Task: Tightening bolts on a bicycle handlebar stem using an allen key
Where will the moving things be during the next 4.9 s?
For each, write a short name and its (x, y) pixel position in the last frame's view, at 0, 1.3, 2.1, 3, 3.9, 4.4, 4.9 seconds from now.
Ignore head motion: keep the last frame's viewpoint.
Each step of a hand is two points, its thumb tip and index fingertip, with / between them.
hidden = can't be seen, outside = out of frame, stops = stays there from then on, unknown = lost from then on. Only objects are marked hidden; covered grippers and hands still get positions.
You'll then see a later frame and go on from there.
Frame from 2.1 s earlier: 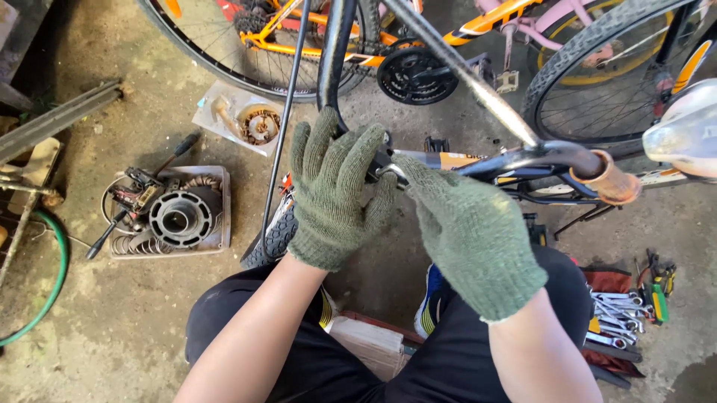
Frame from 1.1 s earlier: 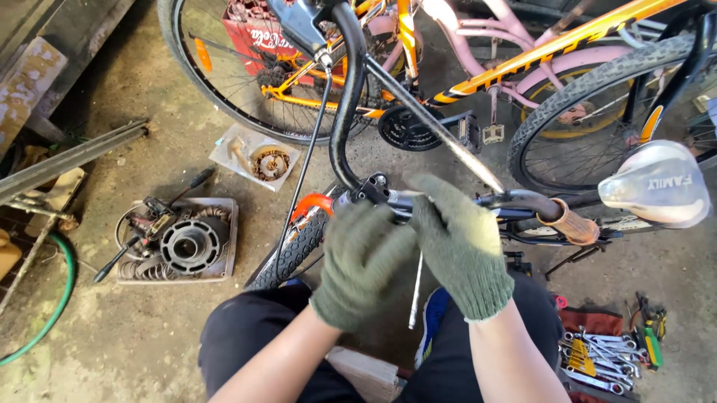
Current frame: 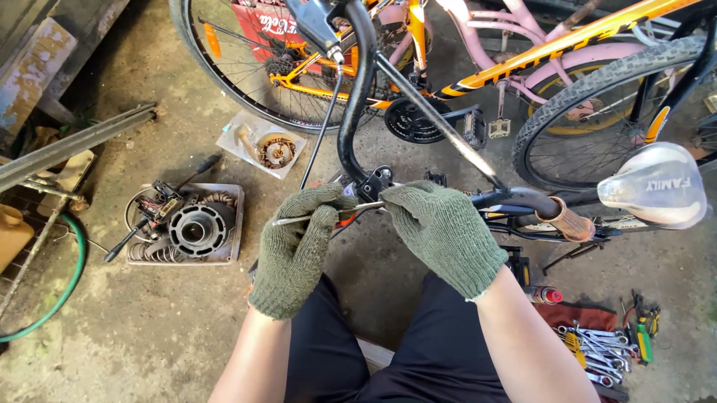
silver allen key: (334, 214) (403, 215) (407, 205) (394, 243) (327, 181) (328, 177) (330, 176)
left hand: (327, 208)/(334, 190) (435, 320)/(439, 277) (396, 276)/(400, 246) (401, 291)/(416, 276) (304, 176)/(303, 164) (315, 171)/(304, 160) (311, 168)/(312, 161)
right hand: (391, 211)/(387, 201) (406, 235)/(400, 201) (417, 219)/(412, 193) (399, 212)/(386, 197) (393, 196)/(387, 187) (394, 194)/(391, 185) (398, 194)/(394, 173)

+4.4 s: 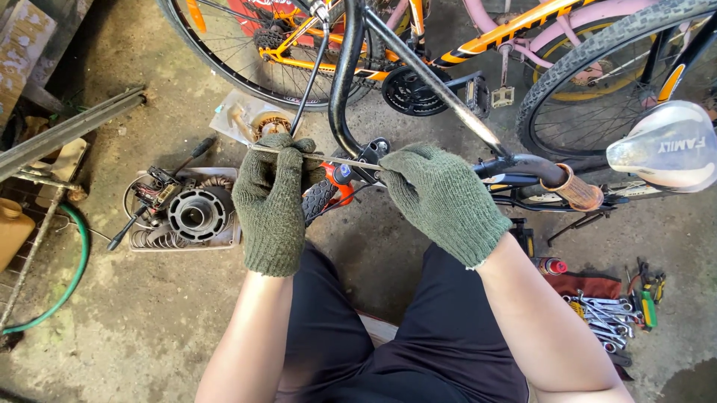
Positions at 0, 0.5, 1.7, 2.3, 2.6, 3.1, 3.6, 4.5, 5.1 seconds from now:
silver allen key: (317, 157) (319, 155) (394, 233) (420, 220) (414, 205) (382, 178) (380, 176) (397, 209) (312, 179)
left hand: (303, 151)/(291, 140) (297, 148)/(298, 140) (401, 300)/(410, 273) (439, 271)/(458, 251) (442, 267)/(463, 247) (466, 259)/(465, 253) (462, 266)/(458, 250) (401, 257)/(418, 228) (324, 182)/(316, 157)
right hand: (387, 171)/(384, 161) (392, 171)/(386, 149) (400, 193)/(380, 173) (396, 193)/(377, 176) (410, 191)/(379, 174) (387, 187)/(380, 166) (393, 187)/(389, 168) (393, 183)/(386, 164) (386, 186)/(380, 168)

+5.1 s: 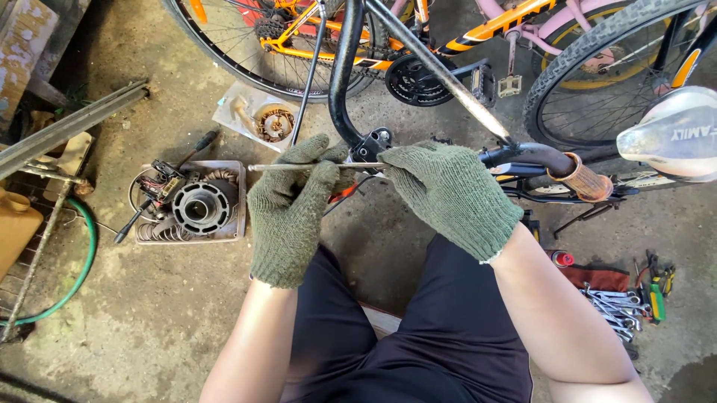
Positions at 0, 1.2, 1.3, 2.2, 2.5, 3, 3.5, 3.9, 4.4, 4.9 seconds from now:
silver allen key: (317, 167) (321, 137) (323, 140) (337, 129) (330, 123) (332, 133) (357, 102) (320, 159) (350, 221) (408, 217)
left hand: (329, 170)/(321, 145) (325, 135)/(321, 116) (325, 134)/(323, 116) (346, 122)/(346, 97) (341, 113)/(339, 98) (336, 123)/(337, 103) (366, 112)/(365, 67) (346, 146)/(344, 138) (361, 224)/(373, 202) (415, 286)/(420, 230)
right hand: (393, 174)/(387, 156) (394, 167)/(388, 150) (387, 163)/(387, 163) (398, 177)/(400, 159) (393, 164)/(393, 151) (396, 169)/(398, 168) (408, 176)/(406, 156) (410, 180)/(399, 158) (412, 184)/(391, 159) (424, 179)/(408, 144)

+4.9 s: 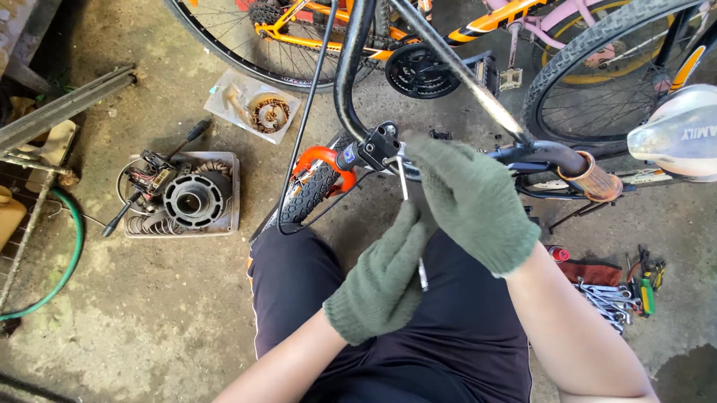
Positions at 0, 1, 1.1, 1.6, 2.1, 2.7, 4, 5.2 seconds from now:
silver allen key: (408, 213) (403, 164) (402, 169) (433, 148) (409, 207) (319, 148) (332, 189) (394, 166)
left hand: (414, 282)/(421, 225) (398, 274)/(416, 238) (399, 272)/(415, 236) (405, 256)/(411, 224) (416, 245)/(425, 222) (302, 156)/(304, 139) (330, 202)/(329, 187) (453, 224)/(442, 234)
right hand: (425, 173)/(409, 137) (433, 201)/(414, 156) (413, 192)/(415, 162) (430, 169)/(437, 112) (406, 167)/(389, 131) (397, 163)/(395, 139) (401, 166)/(395, 150) (411, 177)/(389, 145)

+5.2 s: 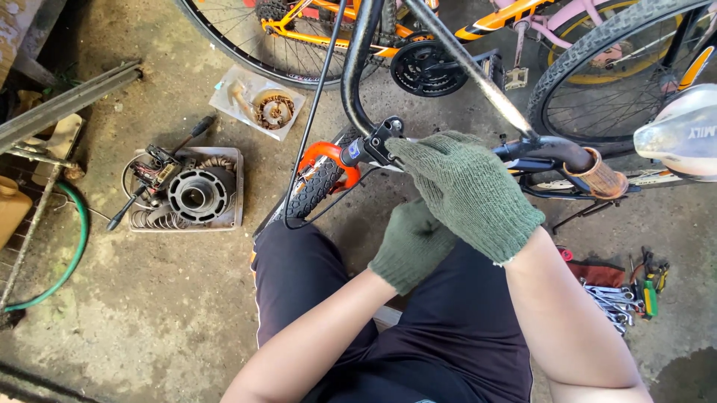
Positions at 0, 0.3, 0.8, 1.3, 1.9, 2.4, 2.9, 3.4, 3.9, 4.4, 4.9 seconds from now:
silver allen key: (399, 163) (397, 158) (469, 207) (322, 156) (328, 144) (325, 136) (327, 139) (342, 125) (342, 118) (383, 222) (430, 209)
left hand: (458, 222)/(446, 232) (469, 219)/(448, 233) (480, 244)/(487, 225) (289, 154)/(313, 140) (306, 135)/(329, 129) (309, 122)/(318, 107) (319, 134)/(323, 123) (339, 118)/(329, 85) (342, 106)/(339, 103) (390, 245)/(395, 226) (428, 255)/(442, 224)
right hand: (416, 175)/(395, 142) (413, 166)/(400, 135) (456, 152)/(441, 113) (412, 176)/(398, 138) (407, 160)/(400, 140) (399, 173)/(395, 154) (406, 159)/(404, 147) (407, 167)/(411, 151) (406, 160)/(409, 146) (409, 172)/(397, 146) (421, 185)/(415, 169)

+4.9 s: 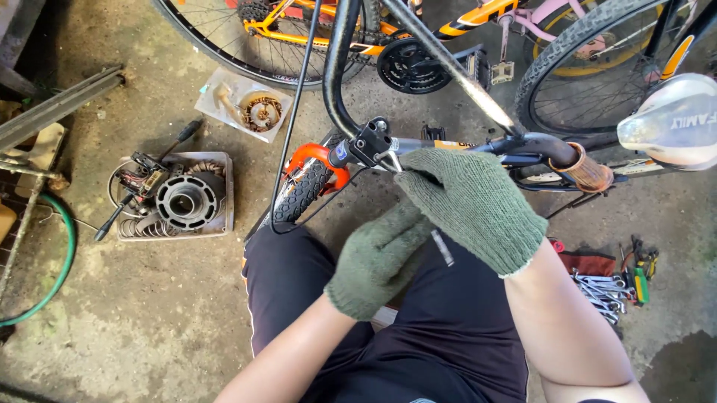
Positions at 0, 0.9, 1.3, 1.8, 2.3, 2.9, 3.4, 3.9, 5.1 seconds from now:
silver allen key: (420, 207) (411, 142) (419, 201) (323, 176) (314, 140) (322, 138) (349, 214) (389, 221) (392, 153)
left hand: (420, 253)/(433, 221) (386, 186)/(363, 144) (385, 184)/(367, 154) (354, 179)/(358, 157) (327, 147)/(329, 128) (343, 149)/(344, 128) (370, 214)/(364, 193) (400, 235)/(396, 210) (462, 240)/(471, 220)
right hand: (410, 182)/(404, 167) (415, 177)/(389, 139) (423, 165)/(402, 117) (400, 168)/(383, 153) (390, 153)/(389, 136) (397, 162)/(396, 140) (406, 170)/(382, 143) (408, 165)/(385, 144) (403, 159)/(395, 138)

